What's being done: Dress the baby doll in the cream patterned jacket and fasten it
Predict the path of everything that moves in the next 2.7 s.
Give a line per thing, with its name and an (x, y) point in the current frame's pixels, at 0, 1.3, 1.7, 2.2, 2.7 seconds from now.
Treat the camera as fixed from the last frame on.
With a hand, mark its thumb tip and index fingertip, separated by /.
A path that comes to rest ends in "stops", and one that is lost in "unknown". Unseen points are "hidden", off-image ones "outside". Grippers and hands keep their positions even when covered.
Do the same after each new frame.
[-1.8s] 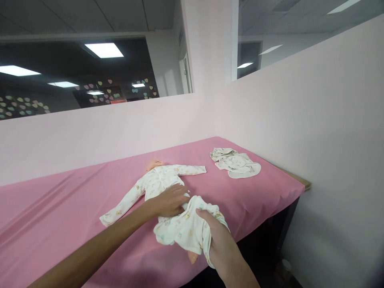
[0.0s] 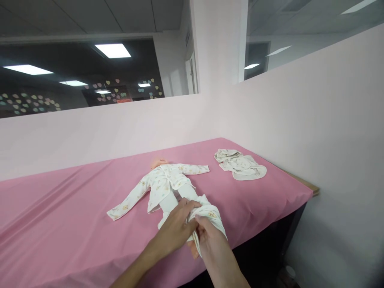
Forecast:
cream patterned pants: (199, 217) (189, 213) (186, 210) (183, 212) (182, 213)
left hand: (195, 217)/(203, 209) (186, 210)/(190, 204) (183, 212)/(182, 197) (158, 203)/(159, 203) (162, 202)/(160, 199)
right hand: (195, 212)/(196, 215) (200, 206)/(192, 204) (195, 187)/(191, 190) (193, 185)/(193, 187) (172, 194)/(172, 195)

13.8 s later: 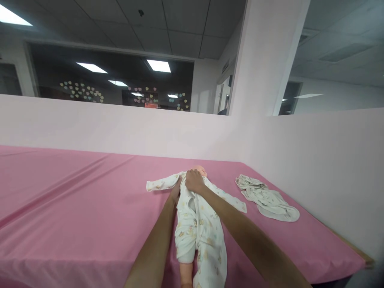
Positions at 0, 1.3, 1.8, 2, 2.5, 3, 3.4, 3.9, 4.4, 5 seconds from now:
cream patterned pants: (200, 228) (203, 232) (206, 229) (206, 230) (206, 231) (205, 235) stops
cream patterned jacket: (203, 182) (203, 182) (203, 182) (203, 182) (203, 182) (202, 186) (206, 190) (202, 192) stops
right hand: (187, 181)/(186, 179) (198, 190)/(198, 194) (210, 185)/(210, 190) (205, 185)/(205, 189) (211, 187)/(209, 185) (216, 186)/(213, 186) (231, 200)/(226, 200) (221, 205)/(221, 208) (218, 213)/(216, 207) (214, 211)/(213, 213)

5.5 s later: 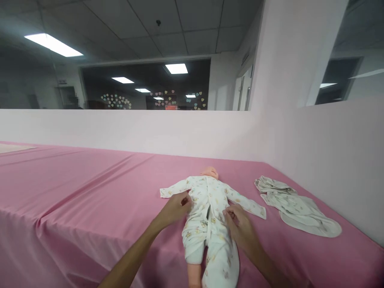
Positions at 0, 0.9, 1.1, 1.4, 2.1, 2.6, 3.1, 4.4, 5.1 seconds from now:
cream patterned pants: (210, 238) (206, 247) stops
right hand: (224, 212)/(225, 220) (236, 258)/(235, 268) (237, 256)/(235, 265) (236, 256)/(235, 267) (233, 284)/(230, 274) outside/(229, 272) stops

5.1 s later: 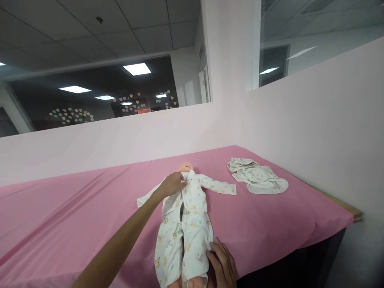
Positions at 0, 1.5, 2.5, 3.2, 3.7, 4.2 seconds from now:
cream patterned jacket: (187, 191) (187, 189) (190, 189) (183, 180) stops
left hand: (187, 183)/(185, 182) (177, 189)/(180, 188) (188, 175)/(185, 174) (147, 185)/(150, 186) (165, 184)/(165, 180) (154, 182)/(154, 182)
right hand: (211, 265)/(207, 251) (213, 265)/(206, 252) (198, 182)/(202, 177) (218, 173)/(217, 174) (161, 180)/(160, 180) (165, 189)/(163, 181)

